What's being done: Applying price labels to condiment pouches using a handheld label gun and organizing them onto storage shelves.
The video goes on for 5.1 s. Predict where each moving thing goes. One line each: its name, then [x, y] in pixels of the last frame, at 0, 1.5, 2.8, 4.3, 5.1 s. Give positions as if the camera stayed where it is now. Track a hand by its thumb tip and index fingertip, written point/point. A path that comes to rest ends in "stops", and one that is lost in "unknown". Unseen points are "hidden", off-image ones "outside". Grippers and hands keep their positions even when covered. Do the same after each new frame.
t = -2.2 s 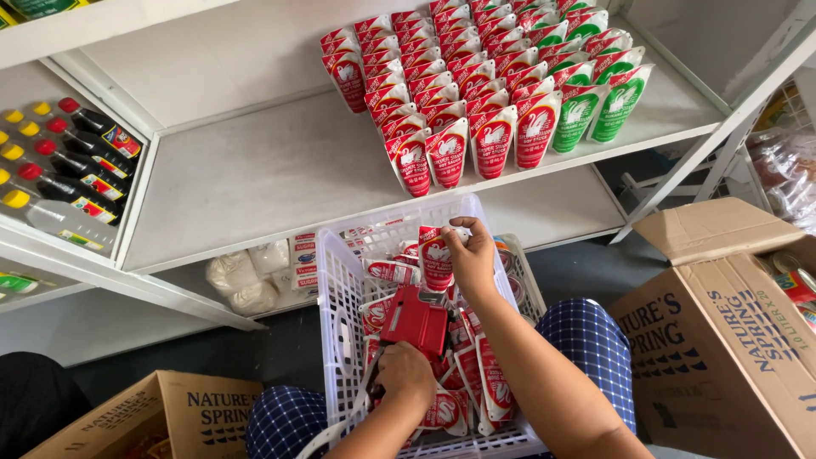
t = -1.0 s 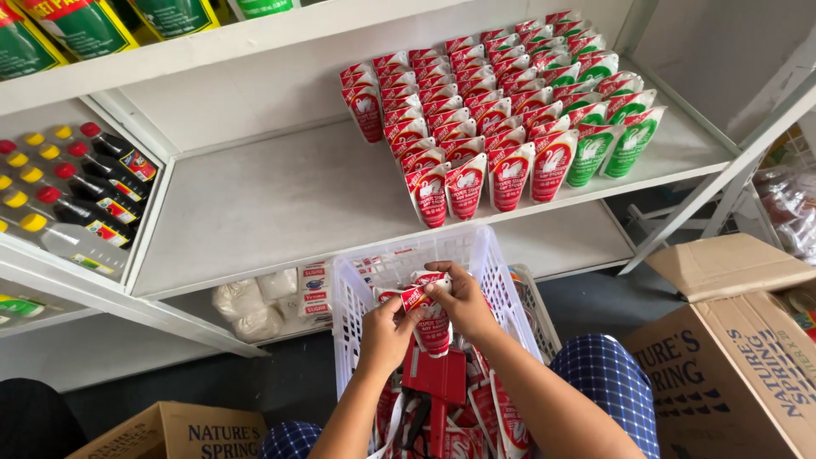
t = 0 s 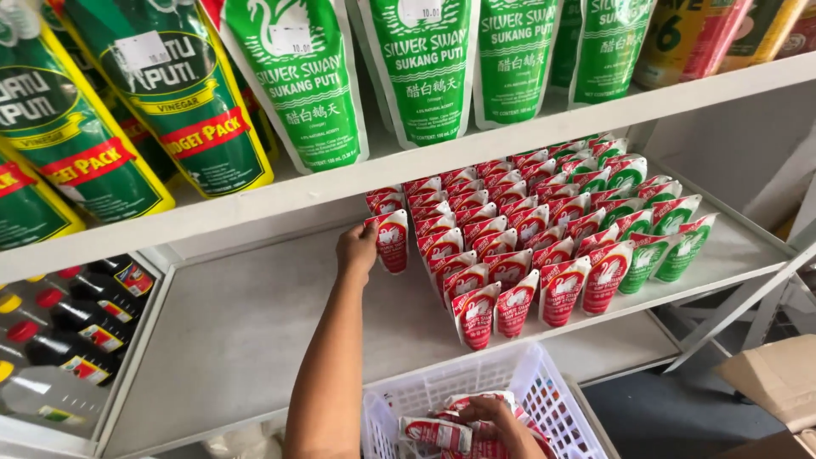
red soy sauce pouch: [390, 240] [396, 221] stops
red soy sauce pouch: hidden hidden hidden [460, 398] [475, 404]
left hand: [376, 222]/[377, 230] [385, 262]/[368, 247] outside outside outside
right hand: [478, 449]/[473, 400] [474, 447]/[476, 399] [479, 392]/[482, 378] [431, 420]/[428, 417] [473, 390]/[466, 362]

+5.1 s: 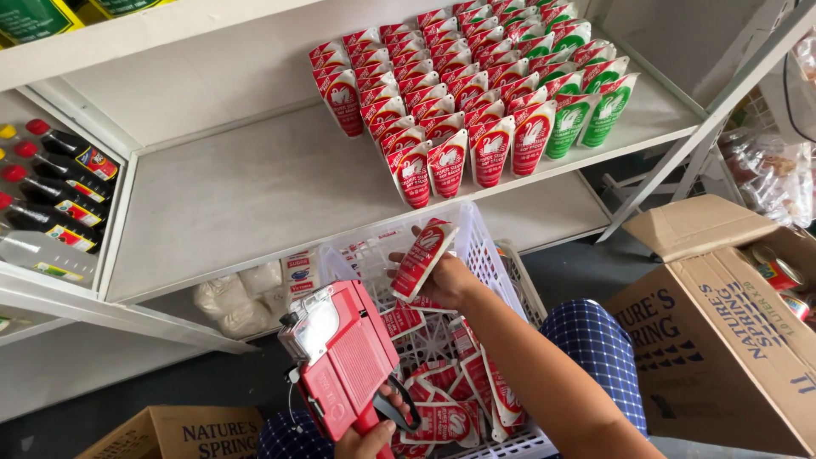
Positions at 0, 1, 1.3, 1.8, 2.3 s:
red handheld price label gun: [342, 354] [381, 344] [397, 336] [403, 327] [421, 341]
red soy sauce pouch: [423, 259] [421, 270] [425, 261] [434, 255] [443, 250]
left hand: [388, 426]/[383, 385] [418, 426]/[416, 383] [434, 409]/[428, 376] [439, 402]/[436, 362] [441, 424]/[448, 393]
right hand: [419, 246]/[417, 228] [435, 255]/[400, 267] [443, 259]/[403, 270] [453, 259]/[411, 269] [468, 251]/[430, 247]

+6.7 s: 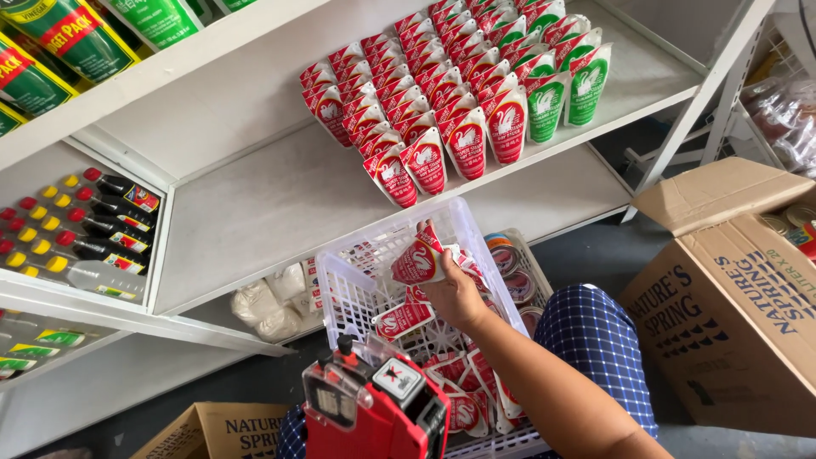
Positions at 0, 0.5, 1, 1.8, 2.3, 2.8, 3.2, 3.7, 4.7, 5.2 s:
red handheld price label gun: hidden hidden [404, 370] [401, 324] [454, 289] [464, 295] [457, 298] [470, 305] [482, 291] [484, 291]
right hand: [448, 246]/[422, 226] [444, 238]/[413, 226] [453, 242]/[425, 233] [419, 273]/[407, 278] [434, 262]/[409, 277] [443, 272]/[406, 275] [454, 260]/[405, 276] [444, 278]/[404, 290] [464, 260]/[436, 265] [474, 265]/[437, 268]

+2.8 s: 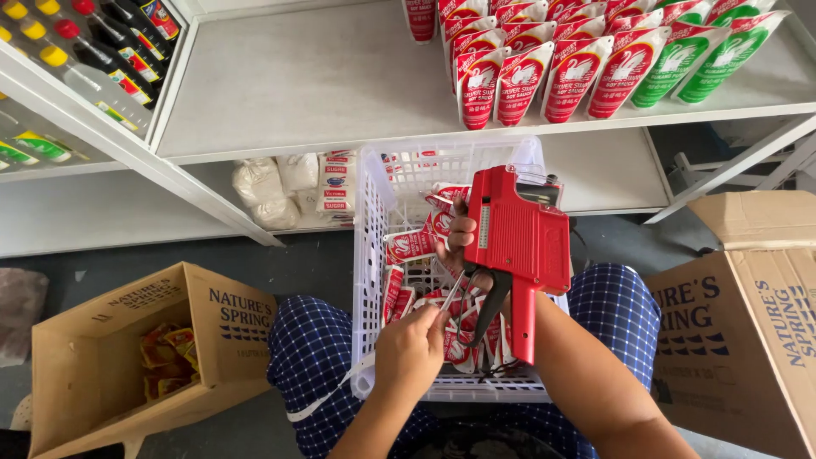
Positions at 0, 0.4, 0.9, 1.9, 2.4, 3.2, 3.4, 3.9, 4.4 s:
red handheld price label gun: [516, 240] [509, 241] [532, 250] [553, 239] [554, 239] [482, 246] [462, 257] [455, 261] [451, 265]
left hand: [446, 315]/[442, 321] [433, 320]/[429, 311] [489, 311]/[475, 312] [498, 335]/[487, 322] [497, 340]/[485, 328] [495, 336]/[467, 289] [475, 319]/[457, 294] [463, 313]/[452, 296] [457, 311]/[451, 297]
right hand: [500, 209]/[461, 201] [518, 200]/[459, 202] [510, 215]/[466, 214] [540, 201]/[512, 197] [549, 211]/[510, 201] [514, 213]/[471, 220] [517, 221]/[462, 225] [510, 224]/[458, 225] [511, 229]/[455, 229]

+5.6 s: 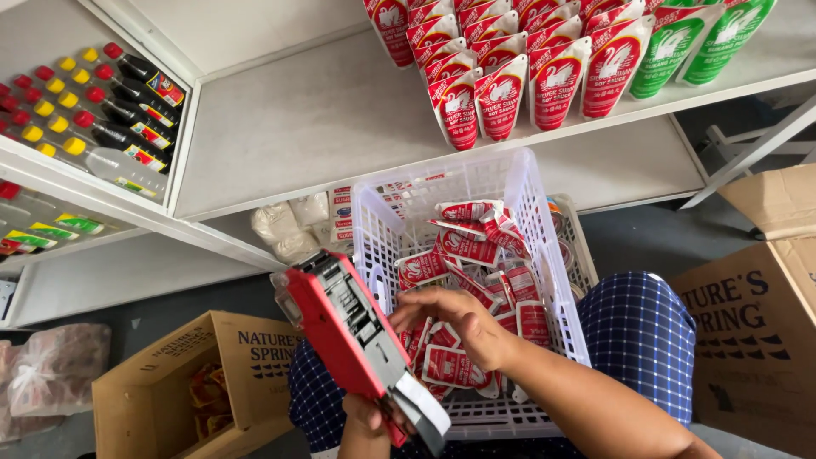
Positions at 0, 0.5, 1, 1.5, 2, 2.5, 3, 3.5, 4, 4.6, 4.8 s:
red handheld price label gun: [347, 331] [369, 296] [410, 302] [414, 344] [407, 366] [395, 306] [410, 275] [413, 277] [408, 270] [419, 268] [422, 267]
left hand: [375, 420]/[400, 398] [413, 354]/[404, 346] [425, 367]/[414, 342] [415, 371]/[401, 329] [395, 353]/[396, 330] [427, 372]/[414, 342] [429, 353]/[435, 318] [395, 342]/[424, 325] [388, 339]/[420, 325] [438, 333]/[435, 338] [434, 330]/[426, 320]
right hand: [476, 321]/[397, 300] [427, 312]/[429, 241] [421, 393]/[439, 256] [425, 417]/[444, 284] [420, 433]/[447, 350] [414, 409]/[458, 272] [450, 263]/[456, 244] [463, 244]/[466, 241] [454, 262]/[457, 240] [433, 297]/[429, 271] [441, 294]/[433, 270]

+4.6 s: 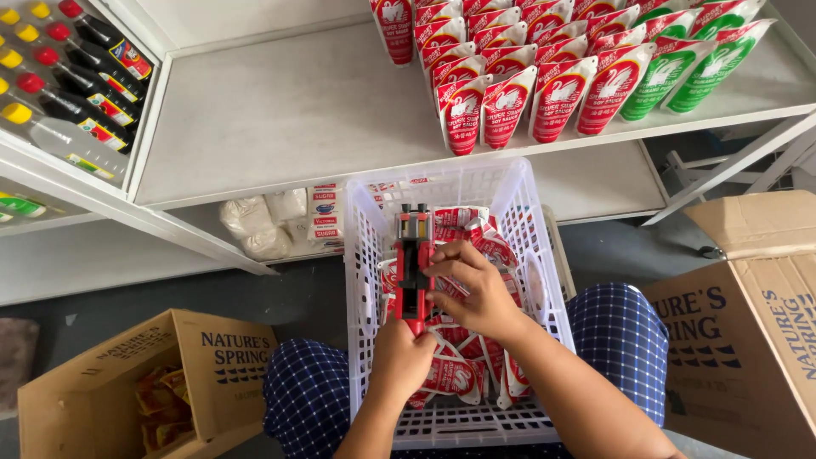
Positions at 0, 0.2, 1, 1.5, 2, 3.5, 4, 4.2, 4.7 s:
red handheld price label gun: [413, 268] [416, 267] [401, 266] [397, 263] [398, 265] [435, 324] [440, 336] [430, 310] [425, 264]
left hand: [429, 335]/[425, 340] [426, 332]/[417, 321] [419, 323]/[392, 309] [415, 322]/[390, 309] [417, 323]/[390, 304] [430, 382]/[427, 376] [434, 399]/[434, 384] [439, 370]/[435, 367] [440, 323]/[418, 305]
right hand: [430, 299]/[429, 272] [438, 296]/[432, 270] [422, 321]/[429, 285] [417, 300]/[450, 282] [414, 327]/[426, 262] [446, 314]/[429, 303] [445, 330]/[431, 316] [441, 310]/[424, 299] [426, 296]/[450, 284]

